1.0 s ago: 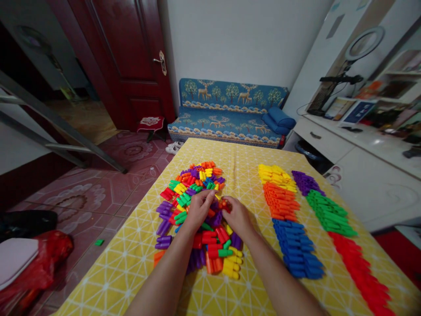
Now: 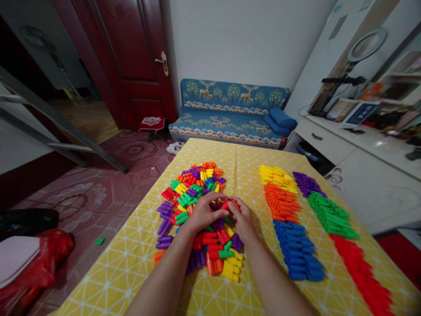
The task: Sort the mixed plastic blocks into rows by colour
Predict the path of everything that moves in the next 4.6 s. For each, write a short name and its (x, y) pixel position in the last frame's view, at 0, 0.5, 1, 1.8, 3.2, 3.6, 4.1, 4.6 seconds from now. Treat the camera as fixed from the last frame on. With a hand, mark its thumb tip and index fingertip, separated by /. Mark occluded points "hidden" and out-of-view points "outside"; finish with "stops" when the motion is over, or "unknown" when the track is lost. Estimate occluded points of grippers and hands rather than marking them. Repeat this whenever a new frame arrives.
red plastic block: (225, 206) (220, 198) (225, 201) (231, 205) outside outside stops
left hand: (230, 211)/(228, 199) (218, 196)/(220, 193) (226, 205)/(222, 201) (226, 209)/(225, 210) (225, 205)/(223, 204) (224, 203)/(222, 203) (179, 177)/(191, 181) (171, 184)/(171, 179)
right hand: (229, 203)/(227, 199) (222, 209)/(223, 201) (228, 204)/(227, 200) (225, 207)/(226, 199) (384, 314)/(386, 300) (320, 281)/(317, 270) (217, 244)/(220, 217) (233, 223)/(242, 207)

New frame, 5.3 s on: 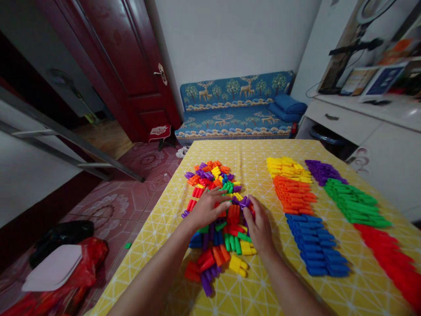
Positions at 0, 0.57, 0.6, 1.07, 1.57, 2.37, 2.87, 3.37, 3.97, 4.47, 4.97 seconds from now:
orange plastic block: hidden (221, 213) (221, 213) (221, 213) (221, 213) (221, 213) (218, 205) (222, 208) (224, 207) (229, 212) (229, 216)
left hand: (230, 204)/(234, 198) (210, 167)/(210, 166) (210, 168)/(211, 168) (229, 192)/(232, 178) (236, 172)/(231, 166) (225, 219)/(225, 205) (225, 204)/(225, 190) (232, 215)/(226, 189) (231, 210)/(232, 198) (234, 216)/(236, 216) (227, 218)/(235, 221)
right hand: (246, 208)/(248, 195) (248, 206)/(248, 197) (248, 206)/(248, 197) (248, 207)/(247, 197) (249, 207)/(247, 199) (245, 210)/(245, 202) (250, 211)/(255, 199) (240, 219)/(235, 204) (240, 214)/(238, 203) (239, 218)/(234, 208) (234, 222)/(234, 217)

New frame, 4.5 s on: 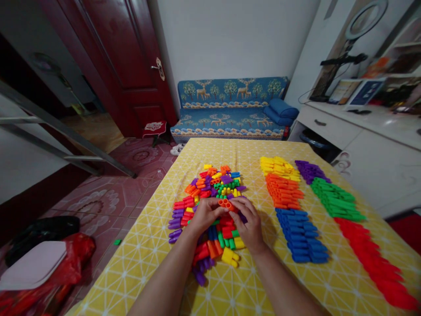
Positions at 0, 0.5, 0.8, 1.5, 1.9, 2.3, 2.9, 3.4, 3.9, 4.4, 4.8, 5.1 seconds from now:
orange plastic block: (224, 205) (224, 209) (224, 210) (300, 175) (288, 180) (289, 181) (290, 183) (290, 183) (290, 183) (290, 183) (290, 183) hidden
orange plastic block: (231, 209) (231, 209) (231, 209) (231, 209) (231, 209) (231, 209) (223, 200) (223, 198) (223, 198) (224, 199) (254, 190) (303, 184)
left hand: (229, 209)/(230, 209) (221, 212)/(229, 214) (221, 213)/(226, 217) (224, 208)/(232, 206) (223, 206)/(228, 203) (221, 202)/(226, 200) (225, 205)/(226, 191) (218, 199)/(222, 195) (224, 201)/(219, 207) (222, 199)/(217, 210) (220, 198)/(223, 206) (219, 197)/(224, 204)
right hand: (233, 211)/(229, 202) (228, 215)/(229, 209) (226, 217)/(229, 207) (296, 179)/(301, 173) (287, 181)/(285, 175) (272, 184)/(269, 177) (228, 205)/(223, 192) (224, 203)/(223, 194) (225, 205)/(223, 191) (226, 205)/(225, 191) (251, 196)/(256, 183) (298, 188)/(301, 178)

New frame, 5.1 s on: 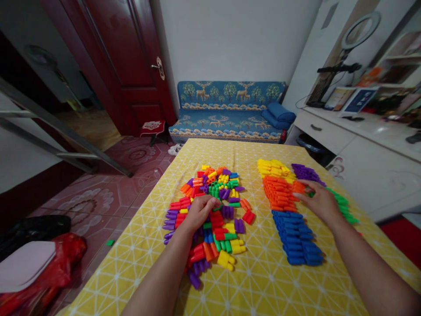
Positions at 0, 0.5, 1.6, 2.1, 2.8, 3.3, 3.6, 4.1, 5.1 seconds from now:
pile of mixed plastic blocks: (207, 220) (207, 220) (207, 216) (206, 210) (206, 210) (211, 197) stops
orange plastic block: (299, 187) (292, 194) stops
left hand: (217, 198)/(221, 206) (216, 197)/(221, 205) (208, 192)/(215, 197) (204, 186)/(207, 186) (182, 269)/(175, 220) (189, 216)/(192, 204) (210, 192)/(208, 186) (206, 185)/(209, 175) (215, 190)/(219, 189)
right hand: (294, 191)/(297, 181) (290, 198)/(288, 187) (210, 245)/(214, 211) (220, 216)/(216, 205) (194, 286)/(184, 244) (207, 228)/(200, 216) (216, 216)/(216, 201) (221, 212)/(221, 197) (240, 199)/(242, 186)

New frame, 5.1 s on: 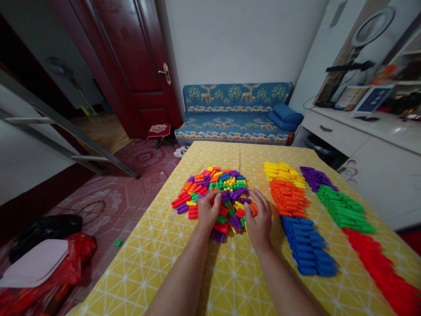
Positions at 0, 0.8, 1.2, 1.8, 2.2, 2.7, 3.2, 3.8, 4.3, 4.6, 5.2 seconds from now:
pile of mixed plastic blocks: (216, 200) (214, 208) stops
purple plastic block: hidden (222, 197) (230, 197) (232, 200) (231, 201) (233, 202) (232, 203) (233, 199) (263, 191) (320, 165) (314, 165)
left hand: (222, 194)/(225, 192) (220, 193)/(222, 190) (228, 200)/(228, 194) (230, 203)/(229, 202) (232, 204)/(230, 202) (230, 202)/(233, 206) (229, 204)/(233, 202) (229, 202)/(230, 200) (225, 199)/(227, 198) stops
right hand: (246, 203)/(249, 190) (226, 211)/(225, 196) (236, 207)/(235, 191) (234, 204)/(239, 194) (233, 204)/(231, 195) (234, 203)/(239, 200) (234, 203)/(238, 201) (233, 203)/(236, 197) (262, 195)/(269, 186) (317, 170)/(323, 157) (313, 168)/(309, 160)

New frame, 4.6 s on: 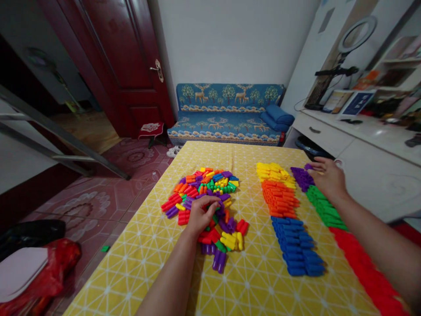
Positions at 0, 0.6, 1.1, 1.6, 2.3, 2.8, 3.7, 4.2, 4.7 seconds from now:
orange plastic block: (227, 215) (227, 215) (227, 215) (227, 215) (225, 202) (230, 201) (227, 211) (227, 211) hidden
green plastic block: hidden hidden hidden hidden hidden hidden (227, 186) (228, 185) (222, 201)
left hand: (217, 203)/(220, 201) (217, 202)/(221, 201) (217, 202)/(220, 201) (217, 202)/(220, 200) (222, 205)/(222, 193) (218, 202)/(220, 201) (210, 196)/(207, 187) (214, 198)/(208, 182) (225, 209)/(223, 192)
right hand: (306, 170)/(312, 158) (303, 168)/(298, 160) (304, 168)/(298, 161) (244, 243)/(236, 205) (221, 208)/(223, 193) (233, 200)/(231, 194) (231, 198)/(227, 193) (229, 188)/(227, 186) (224, 207)/(223, 202)

